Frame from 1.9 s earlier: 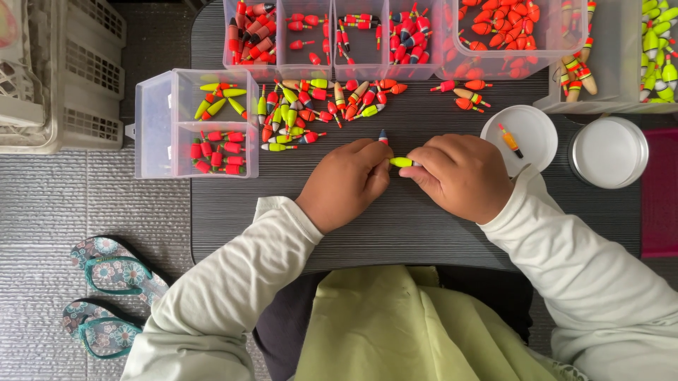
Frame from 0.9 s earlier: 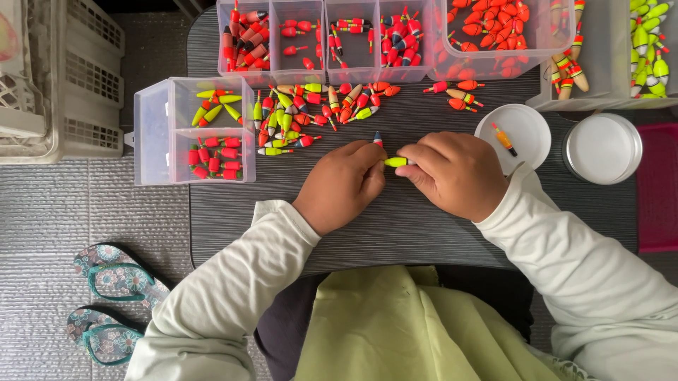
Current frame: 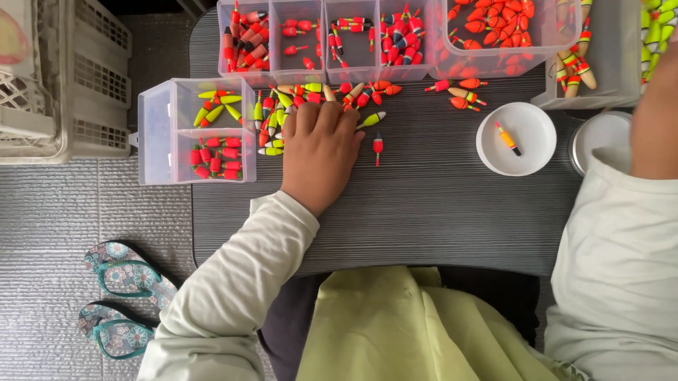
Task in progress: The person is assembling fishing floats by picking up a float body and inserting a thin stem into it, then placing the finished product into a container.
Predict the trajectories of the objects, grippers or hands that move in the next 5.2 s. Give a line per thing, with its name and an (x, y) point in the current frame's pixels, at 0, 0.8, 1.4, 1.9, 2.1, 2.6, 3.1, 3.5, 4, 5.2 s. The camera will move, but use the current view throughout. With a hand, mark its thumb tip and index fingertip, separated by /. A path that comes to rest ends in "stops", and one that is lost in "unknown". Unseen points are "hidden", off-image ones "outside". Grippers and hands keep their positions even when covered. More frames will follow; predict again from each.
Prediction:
yellow and white fishing float: (372, 120) (399, 162) stops
left hand: (358, 134)/(354, 110) (389, 162)/(384, 159) (391, 156)/(389, 153) (389, 160)/(382, 156) (389, 162)/(384, 158) (390, 162)/(386, 158) (387, 163)/(382, 161) stops
right hand: (670, 47)/(661, 36) (409, 161)/(403, 152) (408, 165)/(414, 150) (406, 164)/(409, 148) (407, 165)/(413, 152) (407, 165)/(415, 151) (404, 168)/(413, 156) stops

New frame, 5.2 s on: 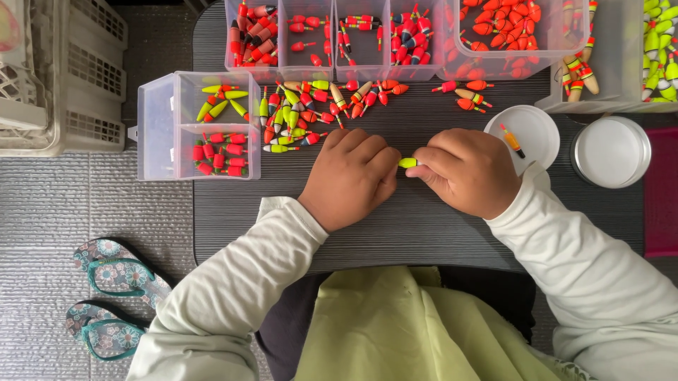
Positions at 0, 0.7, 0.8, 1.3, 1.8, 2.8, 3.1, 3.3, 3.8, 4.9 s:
yellow and white fishing float: (409, 162) (523, 97) (657, 35) hidden hidden hidden hidden hidden hidden hidden
left hand: (396, 162)/(389, 160) (349, 132)/(345, 103) (325, 121)/(321, 99) (308, 119)/(311, 109) (392, 180)/(396, 137) (385, 168)/(391, 161) stops
right hand: (411, 168)/(418, 156) (521, 107)/(532, 86) (650, 53)/(648, 68) (661, 49)/(670, 40) (405, 171)/(398, 167) (405, 167)/(413, 154) (405, 167)/(408, 149) (405, 166)/(411, 152) stops

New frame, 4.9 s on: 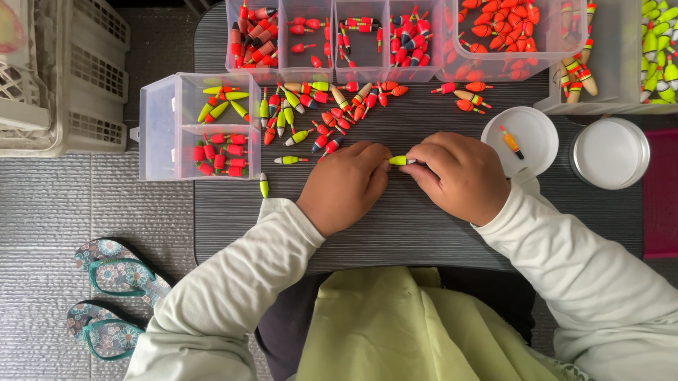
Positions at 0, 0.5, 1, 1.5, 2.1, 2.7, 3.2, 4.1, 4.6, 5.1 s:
red and navy fishing float: (332, 146) (332, 146) (332, 146) (332, 146) (332, 146) (332, 146) (332, 146) (332, 146) (334, 144) (364, 156)
left hand: (385, 164)/(386, 160) (382, 164)/(384, 161) (384, 163)/(386, 159) (381, 163)/(385, 158) (383, 163)/(385, 161) (383, 163)/(386, 161) (386, 164)/(386, 163) (386, 166)/(387, 162) (324, 151)/(310, 131) (322, 138)/(318, 138)
right hand: (407, 164)/(410, 153) (405, 163)/(409, 153) (404, 165)/(409, 151) (402, 169)/(408, 148) (402, 167)/(409, 153) (403, 169)/(408, 151) (402, 169)/(409, 154) (403, 169)/(408, 154) outside/(670, 48) outside/(660, 52)

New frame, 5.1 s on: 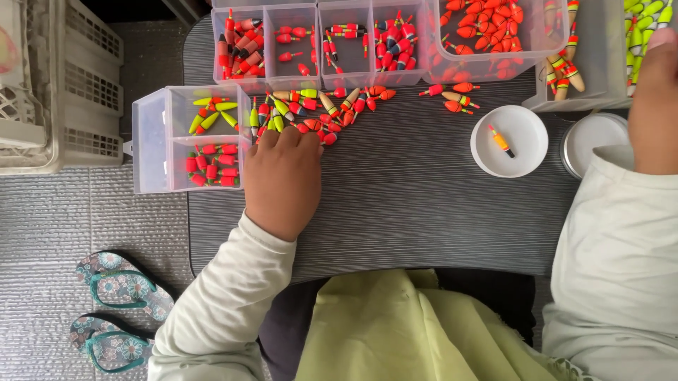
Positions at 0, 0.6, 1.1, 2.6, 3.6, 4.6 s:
red and navy fishing float: (355, 164) (396, 180) (395, 181) (395, 173) (393, 169) hidden
left hand: (313, 147)/(310, 147) (378, 182)/(384, 186) (377, 187)/(383, 183) (372, 180)/(378, 174) (371, 172)/(375, 165) (344, 137)/(334, 128)
right hand: (666, 38)/(646, 50) (404, 178)/(400, 175) (394, 182)/(403, 170) (391, 184)/(395, 161) (394, 176)/(399, 165) (398, 139)/(404, 106)

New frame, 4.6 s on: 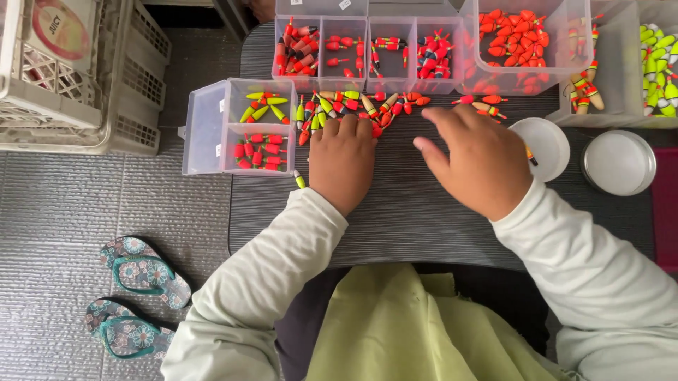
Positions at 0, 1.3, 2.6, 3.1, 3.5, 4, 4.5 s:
left hand: (370, 140)/(362, 130) (408, 157)/(402, 157) (407, 166)/(402, 153) (408, 163)/(401, 158) (411, 163)/(403, 158) (408, 168)/(404, 153) (406, 164)/(404, 151)
right hand: (424, 139)/(432, 110) (422, 157)/(419, 165) stops

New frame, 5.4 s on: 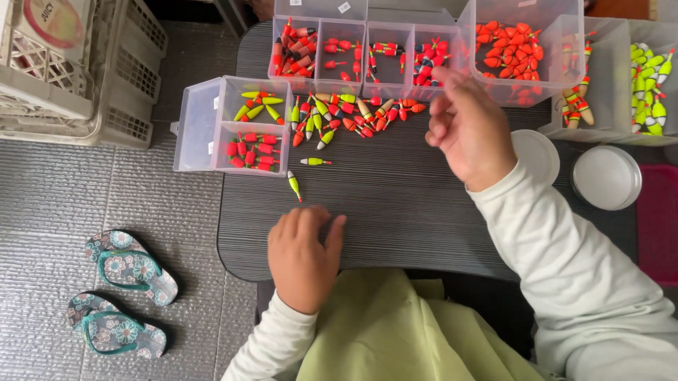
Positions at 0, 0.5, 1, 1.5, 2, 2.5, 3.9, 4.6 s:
yellow and white fishing float: (293, 184) (307, 185) (372, 202) (439, 170) (424, 180) (422, 180) (430, 182) hidden
left hand: (339, 221)/(327, 216) (301, 197)/(296, 202) (360, 202)/(358, 206) (424, 164)/(426, 169) (407, 179)/(412, 179) (404, 181)/(412, 179) (410, 186)/(421, 187) (429, 197)/(417, 165)
right hand: (453, 85)/(436, 70) (327, 186)/(315, 164) (374, 201)/(371, 193) (442, 171)/(436, 168) (417, 181)/(421, 173) (422, 182)/(421, 176) (429, 184)/(431, 171) outside

